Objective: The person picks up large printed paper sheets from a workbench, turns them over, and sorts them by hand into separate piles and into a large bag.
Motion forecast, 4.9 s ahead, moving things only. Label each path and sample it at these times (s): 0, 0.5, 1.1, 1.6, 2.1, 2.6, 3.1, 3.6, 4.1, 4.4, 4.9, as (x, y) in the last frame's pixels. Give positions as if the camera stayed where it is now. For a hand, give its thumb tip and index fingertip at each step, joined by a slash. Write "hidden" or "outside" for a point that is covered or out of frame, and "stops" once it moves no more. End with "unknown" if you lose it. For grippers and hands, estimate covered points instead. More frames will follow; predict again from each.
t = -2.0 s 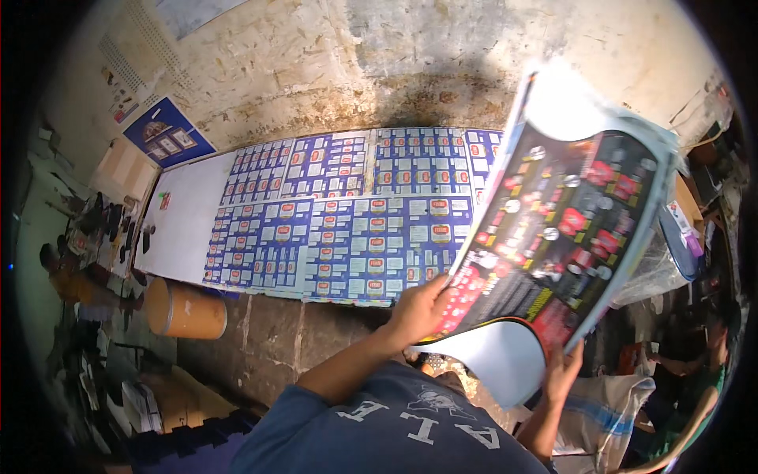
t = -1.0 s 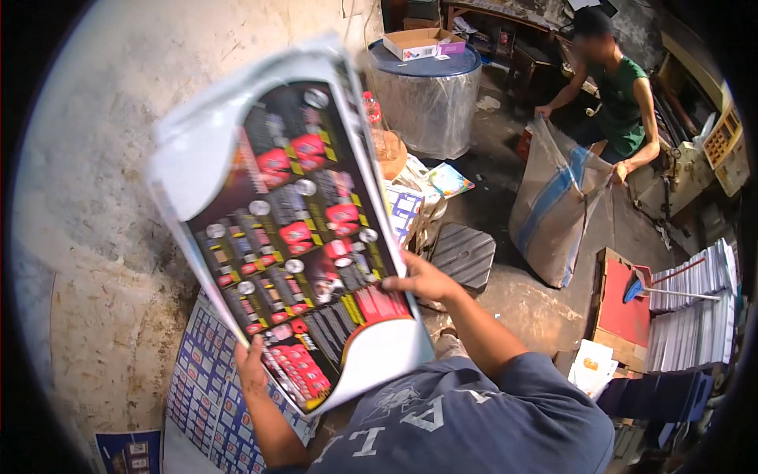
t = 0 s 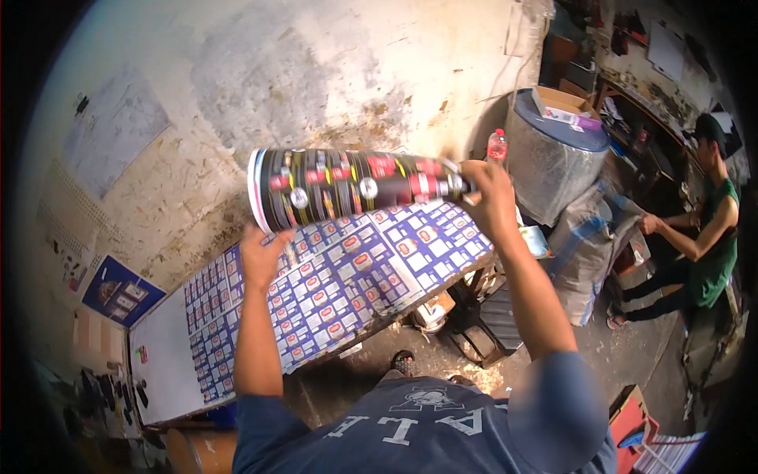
stack of black and red printed sheets: (355, 186) (367, 287) (368, 264) (369, 264) (372, 280) (454, 355) (601, 318) (628, 273) (659, 258) (642, 213) (600, 247)
woven sack with blue stripe: (589, 249) (589, 249) (589, 249) (589, 249) (589, 249) (589, 249) (589, 249) (589, 249) (563, 252) (556, 260) (582, 254)
left hand: (292, 237)/(287, 228) (363, 351)/(347, 324) (353, 268)/(356, 266) (364, 265)/(358, 249) (365, 270)/(356, 271) (442, 345)/(443, 345) (586, 319)/(582, 309) (619, 292)/(618, 279) (611, 242)/(602, 224) (594, 234)/(593, 219) (585, 245)/(582, 245)
right hand: (451, 202)/(461, 178) (447, 314)/(442, 306) (383, 300)/(376, 268) (375, 297)/(372, 259) (388, 286)/(379, 272) (488, 371)/(478, 354) (601, 356)/(600, 331) (633, 299)/(635, 289) (661, 277)/(661, 272) (644, 227)/(644, 221) (613, 252)/(608, 244)

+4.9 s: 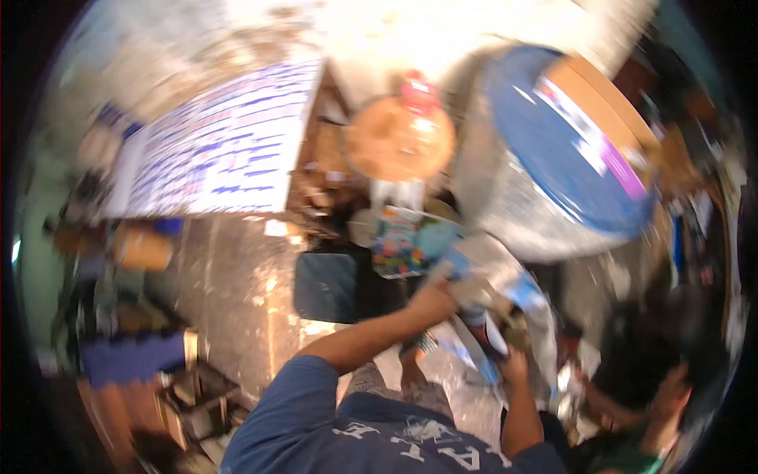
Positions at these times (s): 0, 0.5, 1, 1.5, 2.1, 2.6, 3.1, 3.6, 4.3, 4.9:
blue and white label sheet: (272, 101) (272, 101) (272, 101) (272, 101) (272, 101) (272, 101) (272, 101) (273, 98) (256, 90) (227, 115)
woven sack with blue stripe: (491, 314) (476, 317) (469, 317) stops
left hand: (442, 313)/(442, 310) (440, 336)/(439, 332) (327, 337)/(333, 325) (221, 383)/(222, 383) (192, 332)/(196, 335) (177, 256)/(181, 258) (171, 245)/(173, 249) (172, 232)/(175, 236) (136, 213)/(135, 214) (205, 117)/(213, 124)
right hand: (496, 357)/(504, 343) (460, 335)/(486, 303) (488, 338)/(499, 333) (362, 256)/(382, 243) (319, 155)/(332, 162) (323, 130)/(340, 132) (338, 97)/(350, 100) (326, 76)/(331, 73) (273, 97)/(274, 95) (201, 134)/(202, 132)

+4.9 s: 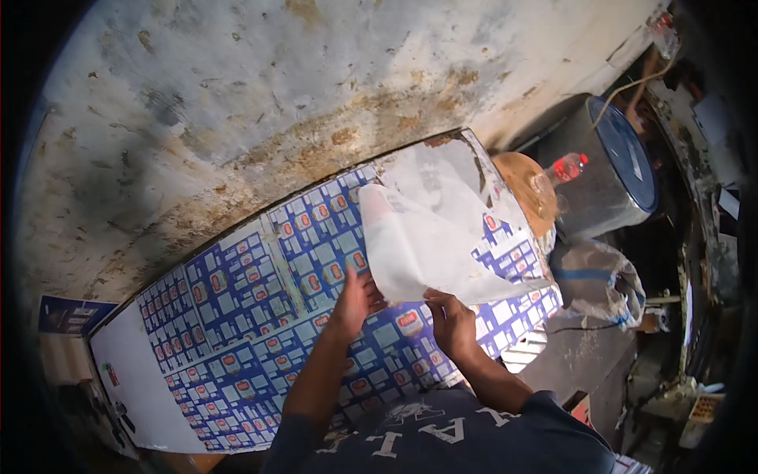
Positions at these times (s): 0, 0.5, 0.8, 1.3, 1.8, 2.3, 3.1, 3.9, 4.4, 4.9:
blue and white label sheet: (420, 251) (449, 335) (482, 374) (482, 392) (460, 454) (424, 457) (452, 459) outside (355, 458) (231, 418)
left hand: (362, 270)/(380, 273) (405, 305)/(414, 316) (419, 340)/(428, 341) (437, 369)/(437, 357) (434, 424)/(433, 411) outside outside outside/(411, 472) (347, 469)/(354, 446) (245, 443)/(249, 425)
right hand: (434, 300)/(436, 296) (480, 401)/(486, 399) (515, 437)/(521, 436) (515, 454)/(520, 455) outside (470, 459)/(458, 436) (463, 408)/(453, 407) outside/(462, 461) (362, 471)/(357, 457) (382, 243)/(376, 251)

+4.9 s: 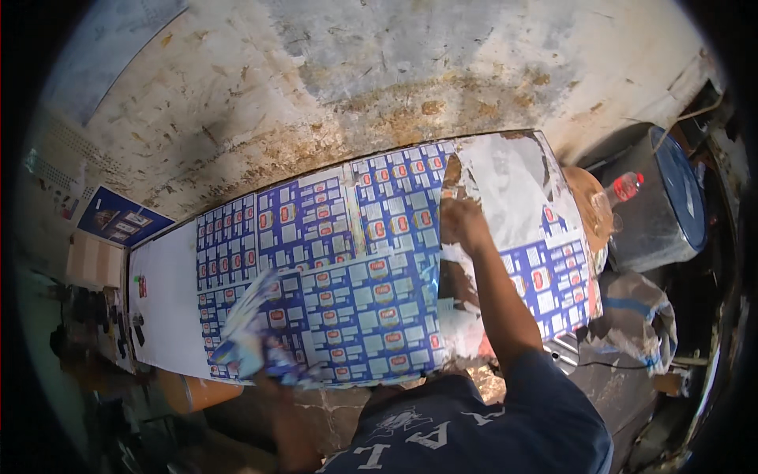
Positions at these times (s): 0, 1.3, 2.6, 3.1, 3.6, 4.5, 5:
blue and white label sheet: (255, 338) (264, 365) (269, 343) (253, 352) (257, 340) (297, 387) (491, 431)
left hand: (261, 354)/(274, 338) (276, 373)/(266, 374) (282, 358)/(273, 355) (265, 363)/(257, 364) (265, 351)/(256, 351) (294, 410)/(294, 397) (488, 439)/(493, 410)
right hand: (454, 205)/(447, 212) (469, 157)/(474, 162) (461, 164)/(477, 151) (462, 294)/(473, 264) (554, 279)/(576, 267) (455, 373)/(483, 338) (496, 421)/(492, 414)

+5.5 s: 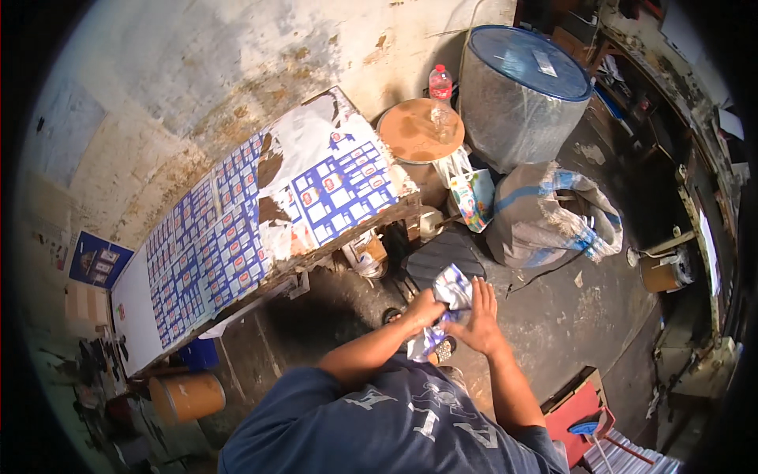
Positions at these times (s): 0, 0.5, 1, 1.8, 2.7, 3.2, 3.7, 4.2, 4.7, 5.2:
blue and white label sheet: (448, 302) (513, 265) (590, 205) hidden hidden hidden hidden hidden hidden hidden
left hand: (446, 302)/(452, 296) (513, 280)/(506, 266) (461, 273)/(448, 271) (429, 374)/(414, 375) (438, 383)/(426, 387) (366, 432)/(369, 434) (249, 351)/(240, 351) (199, 305)/(190, 299) (163, 290)/(155, 287) (165, 235)/(164, 231)
right hand: (442, 329)/(474, 281) (503, 281)/(522, 262) (594, 216)/(606, 202) (560, 246)/(561, 247) (513, 243)/(513, 228) (280, 259)/(275, 233) (283, 268)/(280, 239) (254, 248)/(260, 223) (184, 311)/(184, 293) (220, 280)/(230, 262)

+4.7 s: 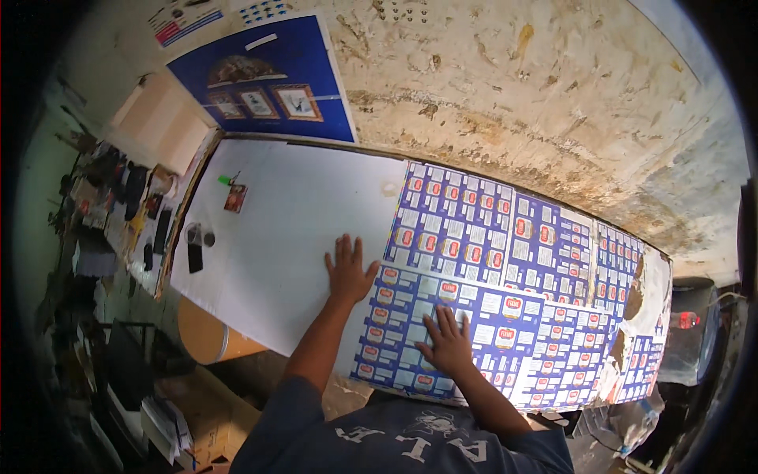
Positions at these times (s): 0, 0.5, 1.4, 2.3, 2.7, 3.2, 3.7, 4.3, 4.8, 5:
left hand: (376, 264)/(356, 240) (430, 178)/(423, 165) (409, 171)/(398, 156) (484, 354)/(490, 329) (480, 352)/(480, 330) (477, 357)/(478, 335) (479, 352)/(478, 329) (574, 365)/(583, 339) (557, 422)/(575, 406) (570, 418)/(585, 398)
right hand: (423, 344)/(435, 315) (519, 356)/(544, 347) (517, 357)/(541, 347) (563, 280)/(584, 266) (587, 237)/(594, 229) (591, 226)/(591, 227) (662, 313)/(656, 314) outside (533, 465)/(529, 465) (566, 437)/(560, 439)

